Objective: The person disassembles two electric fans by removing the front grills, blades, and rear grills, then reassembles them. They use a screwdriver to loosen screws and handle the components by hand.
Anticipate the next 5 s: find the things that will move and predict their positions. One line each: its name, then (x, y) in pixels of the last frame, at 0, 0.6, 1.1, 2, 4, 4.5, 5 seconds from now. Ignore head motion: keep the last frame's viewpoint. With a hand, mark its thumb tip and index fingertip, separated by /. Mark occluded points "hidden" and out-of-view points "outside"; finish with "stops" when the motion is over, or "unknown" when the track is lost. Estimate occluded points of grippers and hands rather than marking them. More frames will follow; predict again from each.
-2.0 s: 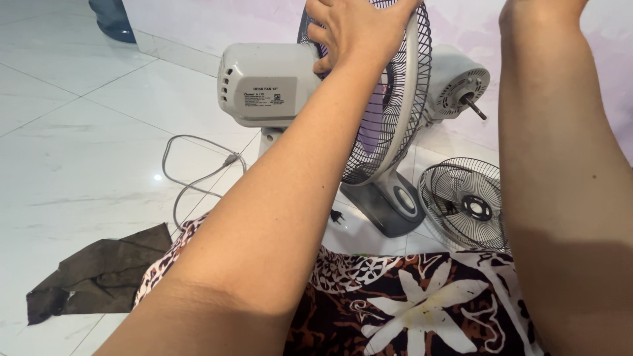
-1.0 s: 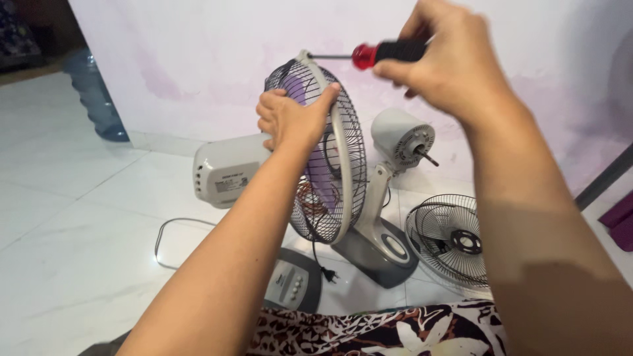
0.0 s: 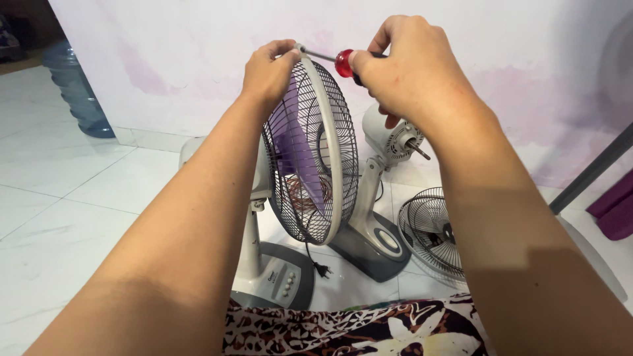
red and black screwdriver: (345, 63) (343, 78) (335, 80) (330, 71) hidden hidden (330, 63)
left hand: (292, 32)/(270, 17) (306, 42)/(278, 26) (289, 37)/(269, 24) (290, 35)/(269, 24) (288, 38)/(261, 25) (284, 34)/(257, 18) (282, 35)/(261, 18)
right hand: outside (402, 10)/outside (375, 22)/outside (385, 11)/outside unknown

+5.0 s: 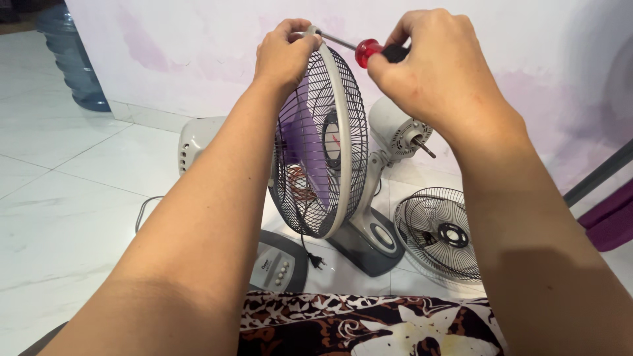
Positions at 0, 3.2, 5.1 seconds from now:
red and black screwdriver: (368, 52) (388, 61) (332, 261)
right hand: outside outside (319, 234)/(334, 218)

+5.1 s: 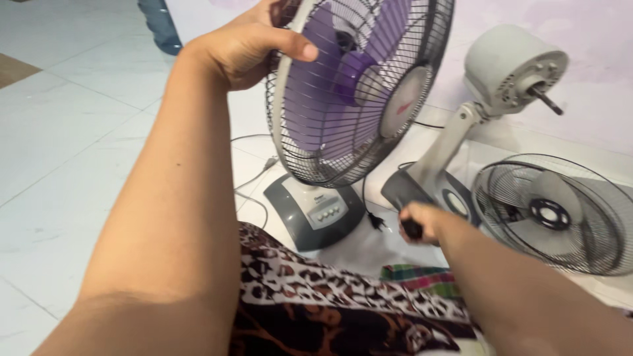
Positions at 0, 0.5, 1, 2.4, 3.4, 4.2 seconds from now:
red and black screwdriver: (410, 226) (386, 208) stops
desk fan with white button panel: hidden hidden (312, 143) (331, 139) (326, 131) (342, 121)
front wire grill with red logo: hidden hidden (381, 88) (375, 84) (382, 78) (378, 123)
gray plastic grill ring: hidden hidden (306, 81) (357, 51) (356, 52) (375, 113)
purple fan blade: hidden hidden (355, 84) (360, 69) (358, 58) (357, 51)
right hand: (393, 193)/(414, 177) (411, 165)/(419, 153) outside outside outside (396, 19)/(417, 4)

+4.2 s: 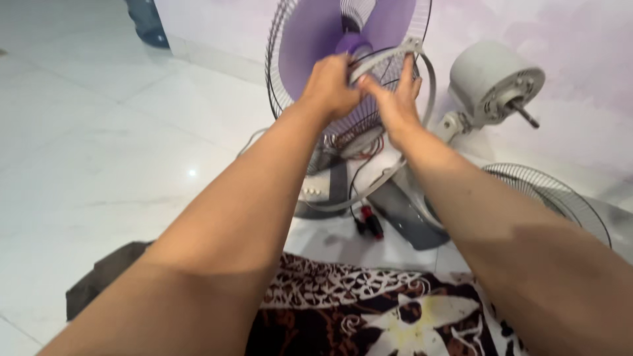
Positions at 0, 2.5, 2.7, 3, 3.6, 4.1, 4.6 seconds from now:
front wire grill with red logo: (364, 138) (585, 222) (588, 234) (583, 247) outside outside outside
gray plastic grill ring: (361, 129) (537, 182) (553, 219) (583, 220) outside outside outside
left hand: (293, 31)/(284, 20) (434, 112)/(439, 98) (467, 134)/(467, 114) (518, 184)/(511, 160) (566, 314)/(555, 287) (551, 315)/(551, 298) (557, 315)/(549, 291)

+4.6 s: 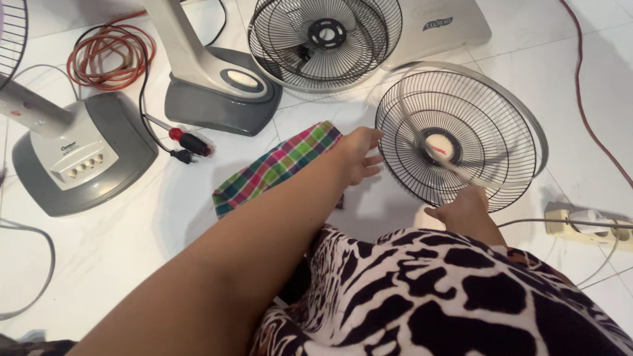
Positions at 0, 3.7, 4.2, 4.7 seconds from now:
right hand: (454, 155)/(466, 150) outside outside outside

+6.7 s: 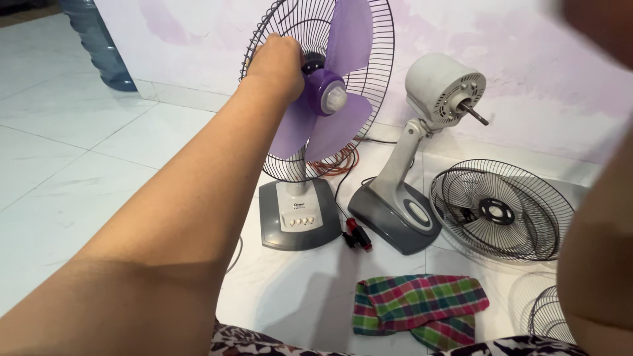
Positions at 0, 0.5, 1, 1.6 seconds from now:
purple fan blade: (322, 94) (329, 95) (327, 92) (334, 84)
white blade cap nut: (335, 98) (335, 98) (335, 98) (349, 89)
left hand: (237, 9)/outside (243, 35)/(258, 31) (249, 13)/(254, 10) (247, 20)/(259, 8)

